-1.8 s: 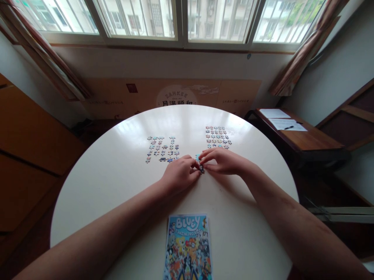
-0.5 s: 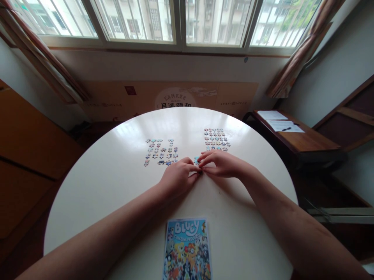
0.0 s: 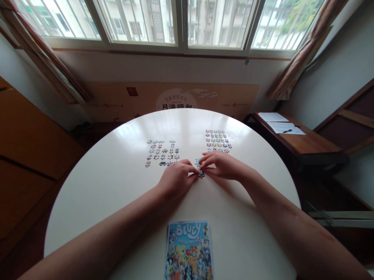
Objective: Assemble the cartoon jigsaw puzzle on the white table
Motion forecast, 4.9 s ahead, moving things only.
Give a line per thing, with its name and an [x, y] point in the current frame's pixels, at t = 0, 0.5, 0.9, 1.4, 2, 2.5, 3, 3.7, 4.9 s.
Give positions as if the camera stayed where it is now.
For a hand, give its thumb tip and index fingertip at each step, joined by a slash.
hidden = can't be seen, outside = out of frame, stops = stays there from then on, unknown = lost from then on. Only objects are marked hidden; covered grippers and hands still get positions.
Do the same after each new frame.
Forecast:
left hand: [198, 175]/[201, 175] [197, 175]/[202, 175] [198, 177]/[201, 179] [196, 175]/[198, 176] [197, 174]/[198, 176] [199, 176]/[202, 179] [196, 178]/[201, 179] [196, 181]/[202, 177] [193, 192]/[190, 197]
right hand: [204, 170]/[200, 177] [204, 168]/[201, 172] [204, 169]/[201, 174] [203, 170]/[201, 172] [205, 168]/[209, 173] [204, 175]/[215, 178] [203, 176]/[214, 177] [208, 159]/[203, 160] [202, 157]/[209, 164]

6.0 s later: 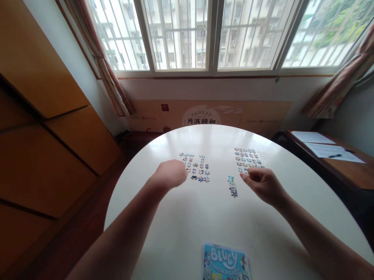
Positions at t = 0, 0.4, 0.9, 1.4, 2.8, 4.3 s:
small orange-patterned jigsaw piece: [181, 176] [180, 176] [178, 179] [216, 188] [235, 200] [235, 197]
left hand: [184, 174]/[180, 179] [181, 172]/[176, 173] [176, 181]/[174, 180] [210, 186]/[214, 189] [232, 200]/[234, 200] [233, 195]/[236, 197]
right hand: [242, 174]/[262, 182] [243, 174]/[262, 182] [242, 174]/[260, 181] [240, 177]/[255, 181] [238, 189]/[235, 191] [239, 192]/[235, 191]

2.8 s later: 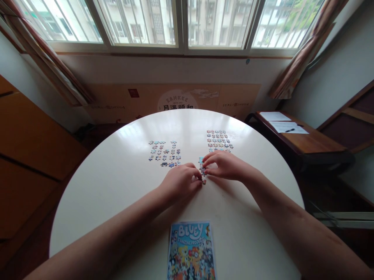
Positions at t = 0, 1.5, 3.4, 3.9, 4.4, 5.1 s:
left hand: [200, 182]/[203, 182] [202, 177]/[205, 178] [200, 174]/[196, 175] [201, 178]/[196, 176] [201, 180]/[194, 186] [196, 178]/[190, 181]
right hand: [206, 171]/[204, 173] [207, 173]/[204, 174] [264, 214]/[249, 205] unknown

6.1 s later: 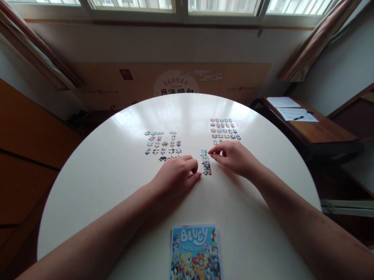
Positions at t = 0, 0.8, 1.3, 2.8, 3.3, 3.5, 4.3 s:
left hand: [197, 173]/[192, 176] [202, 174]/[198, 175] [199, 176]/[196, 178] [196, 191]/[183, 199] [174, 166]/[165, 174] [181, 167]/[168, 176] [155, 135]/[153, 150]
right hand: [212, 155]/[208, 156] [212, 158]/[209, 157] [213, 157]/[208, 156] [217, 142]/[221, 165] [228, 149]/[228, 163] [229, 147]/[234, 163] [220, 140]/[223, 161]

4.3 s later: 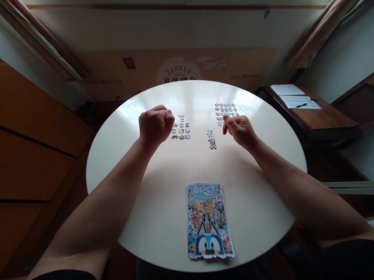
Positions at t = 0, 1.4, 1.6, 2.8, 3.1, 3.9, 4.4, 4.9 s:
small blue-patterned jigsaw piece: hidden [172, 127] [171, 127] [213, 149] stops
left hand: [168, 113]/[167, 127] [173, 126]/[174, 125] [172, 126]/[173, 126] [215, 151]/[217, 149] [210, 150]/[211, 147] [210, 152]/[213, 151] [212, 152]/[214, 152] [212, 150]/[209, 152]
right hand: [224, 116]/[225, 136] [223, 117]/[222, 135] [222, 116]/[222, 135] [219, 118]/[217, 132] [219, 120]/[217, 132] [214, 143]/[209, 143] stops

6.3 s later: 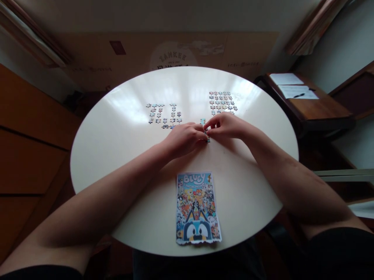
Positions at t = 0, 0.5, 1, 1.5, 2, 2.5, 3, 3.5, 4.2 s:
left hand: [204, 140]/[207, 142] [204, 138]/[204, 141] [201, 134]/[198, 137] [129, 89]/[134, 106] [114, 98]/[125, 107] [133, 97]/[138, 109] [130, 104]/[136, 111] [136, 112]/[141, 116] [137, 123]/[139, 124]
right hand: [208, 133]/[205, 132] [208, 132]/[204, 130] [207, 124]/[204, 126] [206, 138]/[203, 135] [208, 140]/[203, 141] [203, 132]/[205, 135] [207, 127]/[223, 126] [207, 127]/[223, 126] [205, 127]/[220, 125]

